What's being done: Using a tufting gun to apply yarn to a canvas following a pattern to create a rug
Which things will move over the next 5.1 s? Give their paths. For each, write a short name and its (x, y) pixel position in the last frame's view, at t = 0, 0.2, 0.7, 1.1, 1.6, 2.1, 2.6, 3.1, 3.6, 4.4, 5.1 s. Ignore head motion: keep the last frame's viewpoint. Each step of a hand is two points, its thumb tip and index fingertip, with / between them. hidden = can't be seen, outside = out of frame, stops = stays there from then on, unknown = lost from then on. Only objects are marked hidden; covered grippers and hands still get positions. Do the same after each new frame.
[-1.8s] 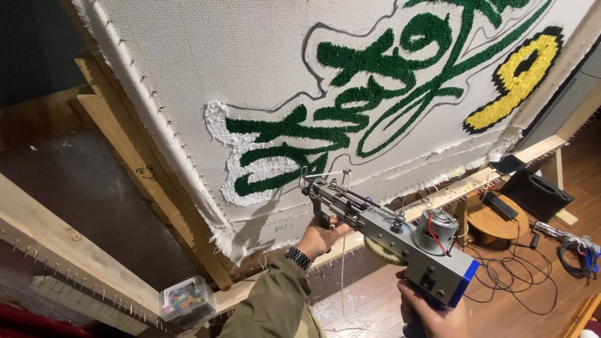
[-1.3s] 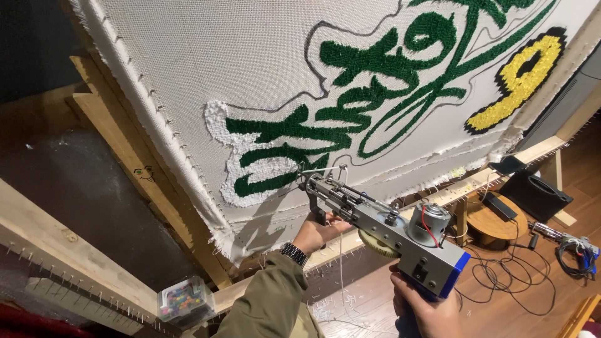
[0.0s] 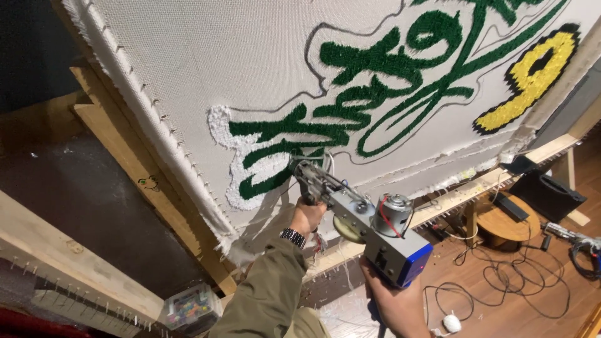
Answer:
silver and blue tufting gun: (368, 223) (371, 221) (391, 235) (412, 241) (404, 241) (393, 234) (374, 221) (373, 216) (397, 233) (407, 237) (406, 237)
left hand: (303, 198)/(324, 196) (325, 203)/(326, 202) (344, 215)/(340, 225) (358, 219)/(348, 225) (360, 228)/(351, 239) (355, 224)/(346, 236) (325, 222)/(342, 212) (339, 203)/(329, 212) (350, 216)/(337, 228) (362, 227)/(350, 232) (360, 226)/(349, 233)
right hand: (361, 268)/(366, 276) (365, 268)/(375, 260) (386, 279)/(390, 273) (410, 289)/(407, 278) (402, 286)/(403, 284) (392, 277)/(392, 274) (367, 262)/(377, 283) (368, 260)/(377, 268) (397, 280)/(401, 266) (406, 284)/(407, 284) (405, 282)/(403, 278)

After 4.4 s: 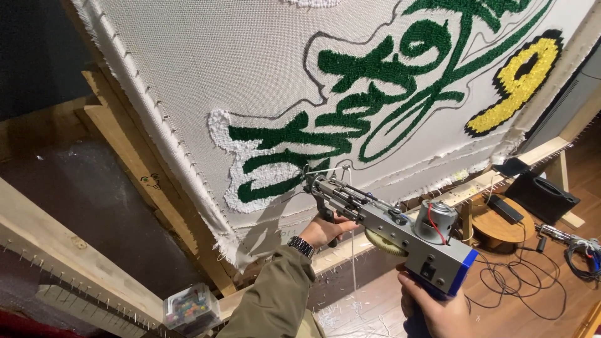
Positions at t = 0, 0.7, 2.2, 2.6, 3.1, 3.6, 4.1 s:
silver and blue tufting gun: (402, 233) (401, 233) (380, 217) (409, 233) (422, 239) (430, 244) (433, 246)
left hand: (359, 224)/(348, 229) (357, 224)/(346, 231) (344, 207)/(340, 209) (359, 217)/(346, 223) (362, 230)/(352, 222) (316, 186)/(304, 176) (298, 170)/(296, 173)
right hand: (401, 277)/(402, 277) (400, 275)/(398, 271) (377, 257)/(384, 272) (410, 274)/(410, 265) (420, 281)/(416, 271) (426, 283)/(425, 276) (428, 289)/(434, 284)

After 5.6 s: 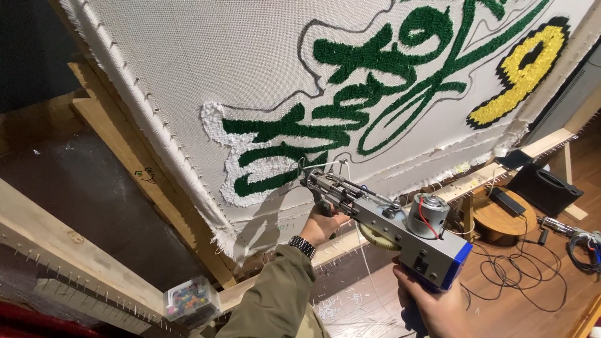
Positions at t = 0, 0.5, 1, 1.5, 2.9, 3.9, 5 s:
silver and blue tufting gun: (396, 227) (390, 224) (407, 232) (416, 236) (395, 222) (370, 211) (419, 229)
left hand: (349, 217)/(338, 219) (351, 216)/(335, 217) (362, 228)/(345, 235) (363, 228)/(364, 222) (349, 211)/(335, 212) (327, 199)/(330, 196) (365, 214)/(350, 218)
right hand: (396, 271)/(397, 264) (390, 264)/(392, 257) (414, 278)/(419, 259) (426, 286)/(426, 270) (395, 264)/(395, 261) (365, 253)/(385, 252) (414, 275)/(409, 263)

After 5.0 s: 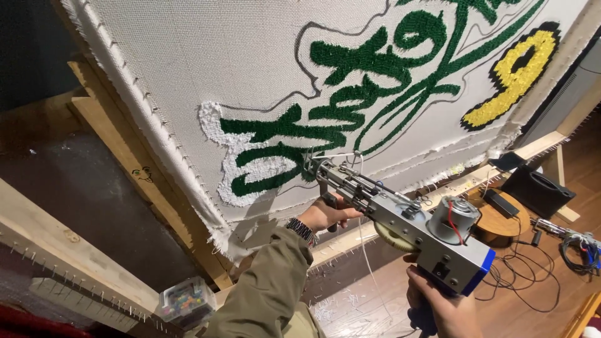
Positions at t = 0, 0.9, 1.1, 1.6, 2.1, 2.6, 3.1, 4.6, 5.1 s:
silver and blue tufting gun: (413, 227) (386, 224) (381, 222) (366, 213) (363, 209) (389, 223) (408, 227) (365, 211) (395, 225)
left hand: (361, 213)/(346, 217) (348, 218)/(332, 221) (346, 217)/(333, 218) (323, 210)/(325, 215) (321, 203)/(322, 195) (345, 207)/(333, 218) (358, 215)/(346, 214) (328, 201)/(325, 202) (346, 211)/(340, 217)
right hand: (409, 272)/(404, 261) (383, 263)/(382, 256) (380, 262)/(379, 252) (362, 256)/(376, 261) (358, 253)/(369, 245) (387, 266)/(386, 254) (404, 271)/(400, 257) (361, 250)/(378, 257) (392, 266)/(391, 256)

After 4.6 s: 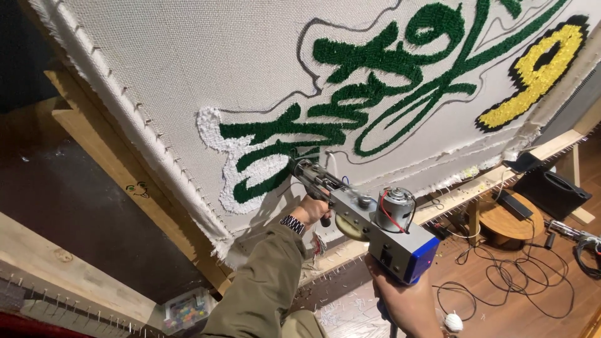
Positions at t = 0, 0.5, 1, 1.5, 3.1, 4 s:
silver and blue tufting gun: (371, 218) (403, 234) (431, 243) (415, 251) (296, 263) (318, 271)
white yarn strand: (335, 164) (335, 164) (335, 164) (335, 164) (455, 323) (571, 118)
left hand: (332, 204)/(329, 206) (351, 216)/(345, 223) (371, 225)/(361, 229) (358, 240)/(348, 244) (254, 275)/(251, 299) (271, 281)/(272, 292)
right hand: (368, 264)/(386, 271) (402, 282)/(401, 270) (426, 294)/(422, 281) (427, 304)/(426, 291) (528, 326)/(539, 326) outside

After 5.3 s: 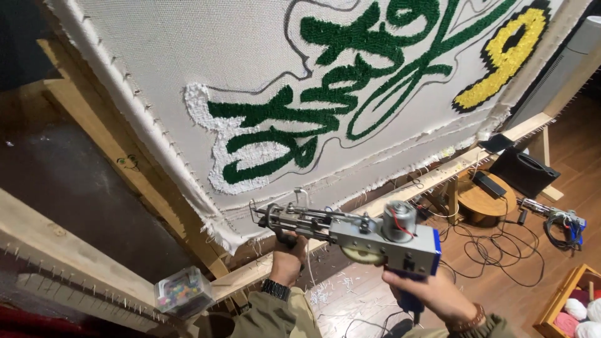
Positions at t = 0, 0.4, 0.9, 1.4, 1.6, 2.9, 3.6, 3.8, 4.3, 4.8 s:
silver and blue tufting gun: (368, 238) (381, 236) (394, 225) (404, 221) (398, 217) (379, 207) (386, 213) (389, 213) (383, 210) (368, 205)
left hand: (304, 236)/(295, 237) (315, 230)/(311, 226) (327, 219)/(322, 215) (348, 208)/(340, 208) (345, 205)/(338, 207) (335, 191)/(331, 196) (337, 198)/(325, 201) (339, 198)/(326, 199) (334, 197)/(323, 194) (322, 193)/(315, 190)
right hand: (386, 278)/(393, 281) (395, 279)/(387, 270) (403, 261)/(412, 239) (408, 258)/(417, 258) (403, 253)/(406, 248) (385, 243)/(389, 238) (392, 248)/(399, 238) (395, 246)/(393, 239) (388, 244)/(398, 253) (374, 237)/(378, 239)

